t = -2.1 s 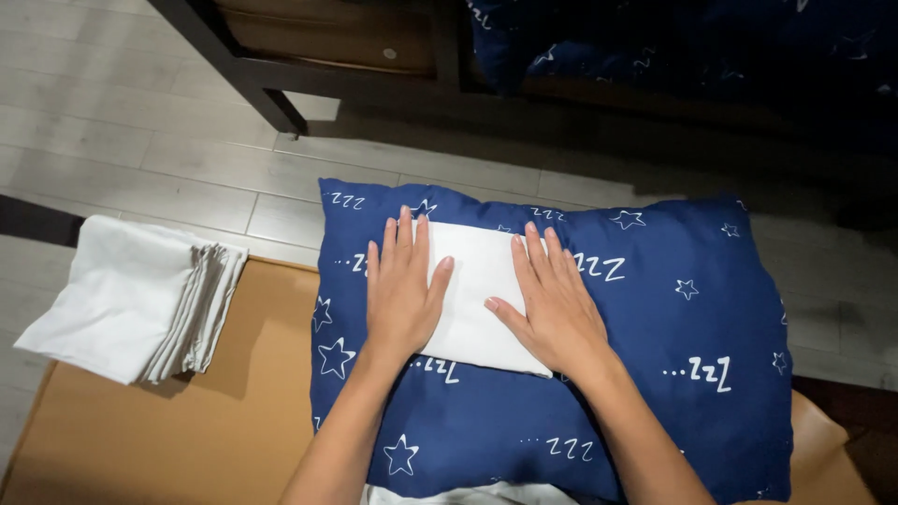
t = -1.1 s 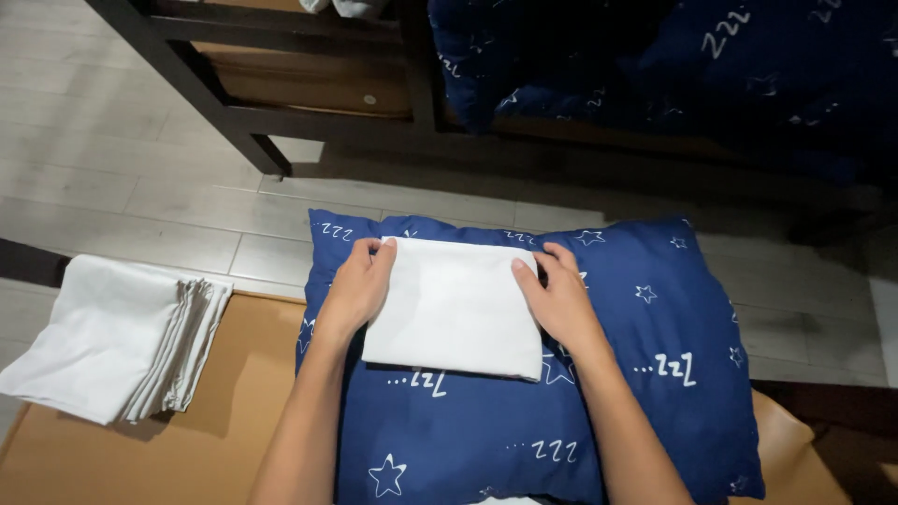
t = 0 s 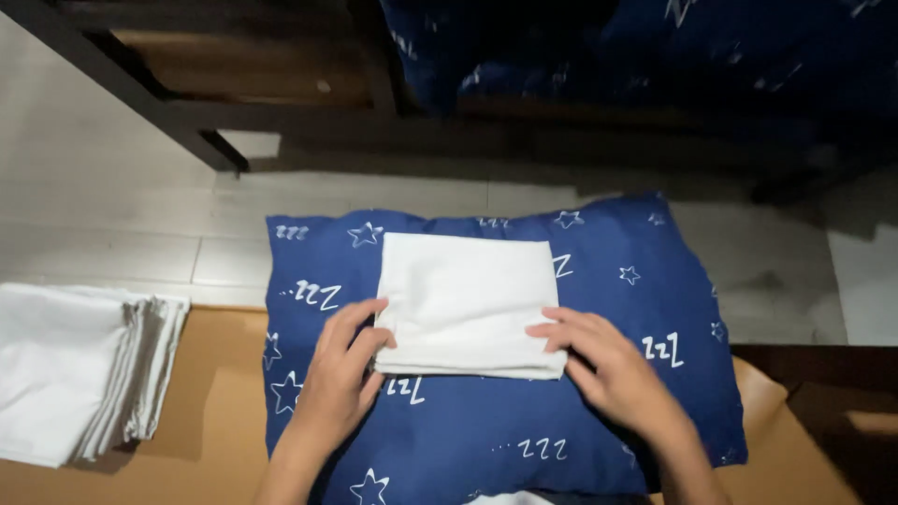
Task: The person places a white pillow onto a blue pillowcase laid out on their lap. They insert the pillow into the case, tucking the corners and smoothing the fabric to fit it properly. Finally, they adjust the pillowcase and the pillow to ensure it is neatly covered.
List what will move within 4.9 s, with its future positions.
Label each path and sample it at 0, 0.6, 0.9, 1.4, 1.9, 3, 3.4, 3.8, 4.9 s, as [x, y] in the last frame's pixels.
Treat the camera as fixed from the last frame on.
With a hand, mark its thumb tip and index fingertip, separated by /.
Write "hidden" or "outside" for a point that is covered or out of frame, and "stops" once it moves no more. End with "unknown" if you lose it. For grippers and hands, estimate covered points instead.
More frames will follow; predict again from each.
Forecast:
folded white pillowcase: [470, 306] [475, 292] [479, 302] [480, 305] [481, 305] [547, 322] [467, 326] [120, 408] outside
left hand: [381, 369]/[387, 341] [452, 332]/[447, 283] [428, 333]/[408, 278] [398, 334]/[391, 338] [402, 343]/[413, 337] [437, 399]/[457, 392] [418, 420]/[400, 341] [76, 464]/[56, 413] outside
right hand: [566, 361]/[543, 342] [502, 362]/[499, 307] [501, 381]/[491, 332] [503, 384]/[495, 335] [507, 390]/[494, 345] [617, 340]/[591, 299] [528, 326]/[513, 281] [476, 334]/[467, 285] [468, 333]/[453, 306]

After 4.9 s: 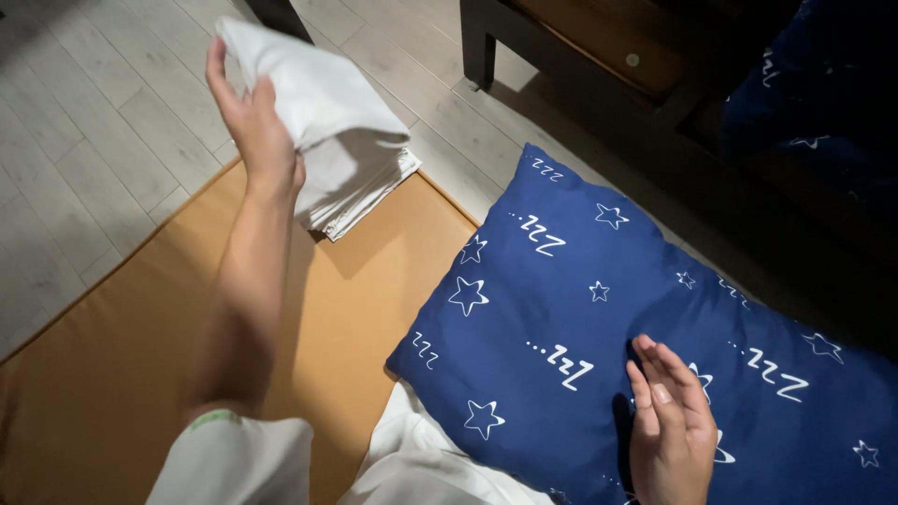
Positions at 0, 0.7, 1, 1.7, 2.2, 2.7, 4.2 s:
folded white pillowcase: [316, 91] [320, 129] [328, 132] [313, 130] stops
left hand: [267, 80]/[216, 36] [273, 151]/[228, 128] [291, 151]/[259, 112] [361, 154]/[325, 109] [404, 165]/[379, 110] [675, 294]/[702, 233] outside
right hand: [660, 382]/[657, 347] [660, 385]/[659, 352] [653, 391]/[654, 359] [645, 390]/[649, 362] [632, 397]/[631, 365] [774, 287]/[795, 255] [773, 274]/[799, 256]

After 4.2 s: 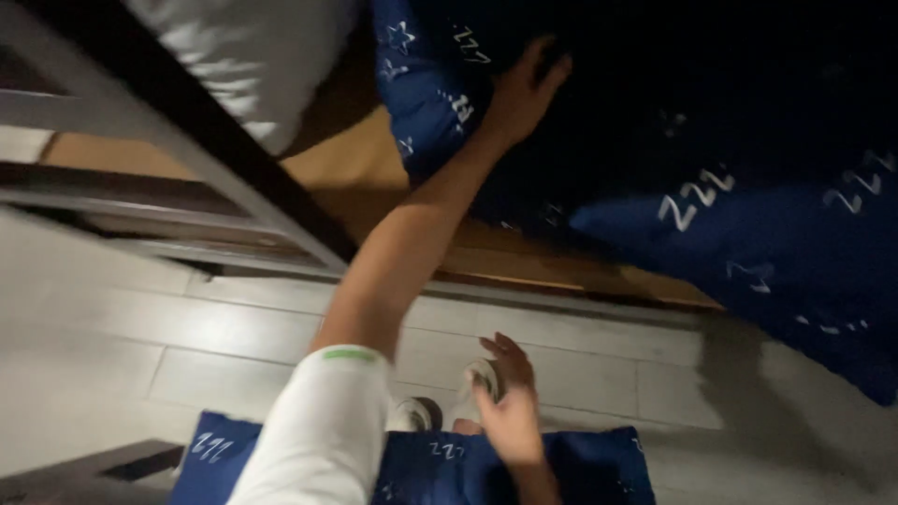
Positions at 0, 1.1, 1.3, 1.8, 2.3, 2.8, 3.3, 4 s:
white pillow: [288, 42] outside outside [349, 108] [392, 126] [412, 124] [447, 122] [419, 127]
left hand: [563, 69]/[552, 36] [304, 10]/[283, 4] [401, 9]/outside [357, 279]/[360, 265] [385, 302]/[398, 306] [407, 328]/[376, 287] [416, 336]/[367, 285] [417, 332]/[395, 294]
right hand: [474, 377]/[486, 343] [466, 380]/[477, 351] [465, 383]/[476, 359] [440, 387]/[452, 359] [291, 162]/[326, 62] [412, 265]/[446, 216] [498, 308]/[511, 292] [438, 378]/[473, 351]

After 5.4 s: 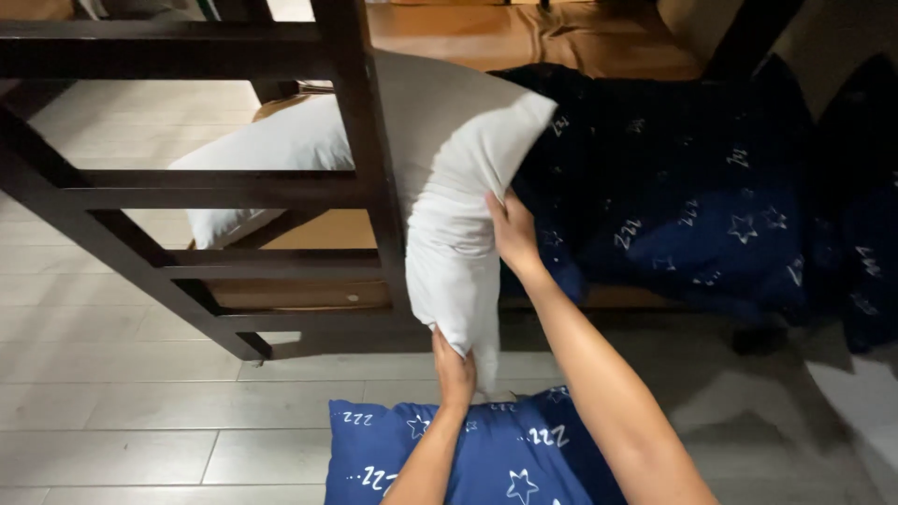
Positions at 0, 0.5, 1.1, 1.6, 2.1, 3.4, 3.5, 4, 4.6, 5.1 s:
white pillow: [452, 196] [491, 207] [578, 229] [569, 278] [556, 251] [532, 306] [532, 306] [534, 285] [594, 341] [590, 351]
left hand: [466, 346]/[443, 317] [454, 347]/[424, 328] [440, 339]/[423, 321] [572, 460]/[582, 427] [443, 411]/[439, 397] [478, 456]/[459, 427] [525, 464]/[508, 426] [458, 376]/[444, 360] [711, 468]/[707, 404] [454, 433]/[433, 402]
right hand: [486, 194]/[488, 184] [533, 265]/[527, 256] [644, 294]/[625, 269] [625, 299]/[604, 282] [645, 269]/[632, 260] [662, 462]/[674, 440] [656, 451]/[671, 427] [614, 416]/[635, 380] [657, 456]/[632, 423] [784, 450]/[722, 424]

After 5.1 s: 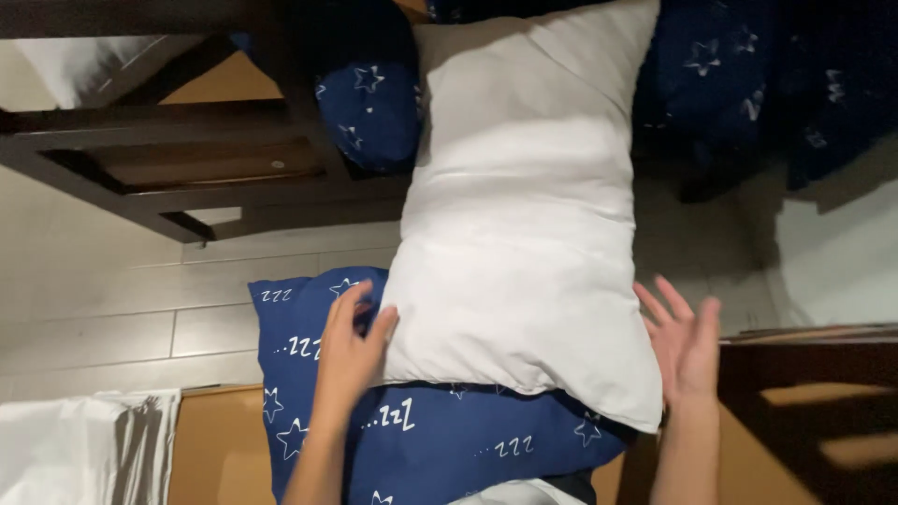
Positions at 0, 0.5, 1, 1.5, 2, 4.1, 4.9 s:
white pillow: [526, 217] [576, 203] [471, 226] [474, 235] [470, 245] stops
left hand: [389, 308]/[368, 281] [478, 329]/[438, 251] [411, 338]/[359, 301] [382, 359]/[347, 346] [485, 421]/[465, 366] unknown
right hand: [711, 299]/[661, 281] [689, 297]/[687, 284] [598, 329]/[608, 297] [640, 381]/[641, 361] [582, 390]/[601, 355] [556, 325]/[558, 317] [429, 205]/[439, 149]

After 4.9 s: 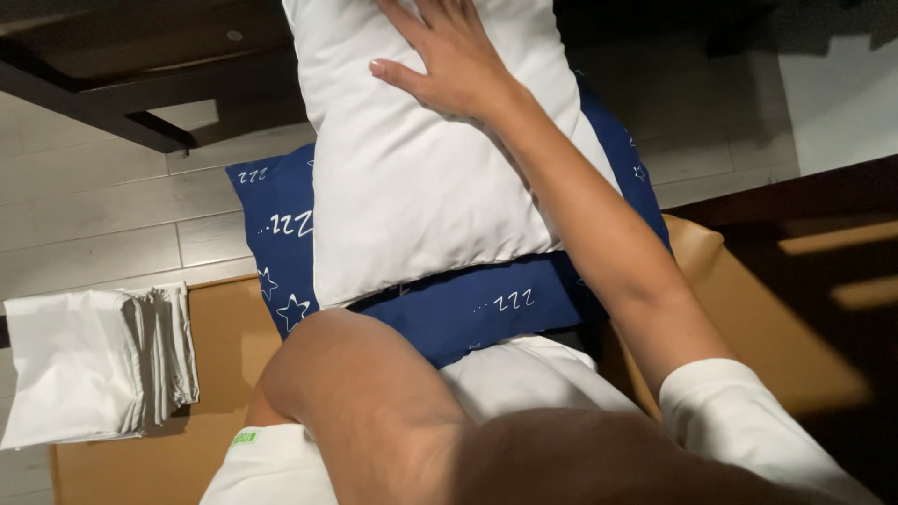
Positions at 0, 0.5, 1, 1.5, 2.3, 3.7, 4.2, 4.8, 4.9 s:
white pillow: [442, 112] [442, 112] [442, 112] [420, 91] [400, 91] [393, 93] [430, 88] [438, 85] [435, 93]
right hand: [378, 71]/outside [376, 115]/[377, 51] [426, 160]/[424, 103] [535, 167]/[546, 145] [515, 234]/[544, 176] [532, 247]/[530, 225] [600, 186]/[597, 174] [422, 265]/[416, 254] [403, 266]/[394, 254]

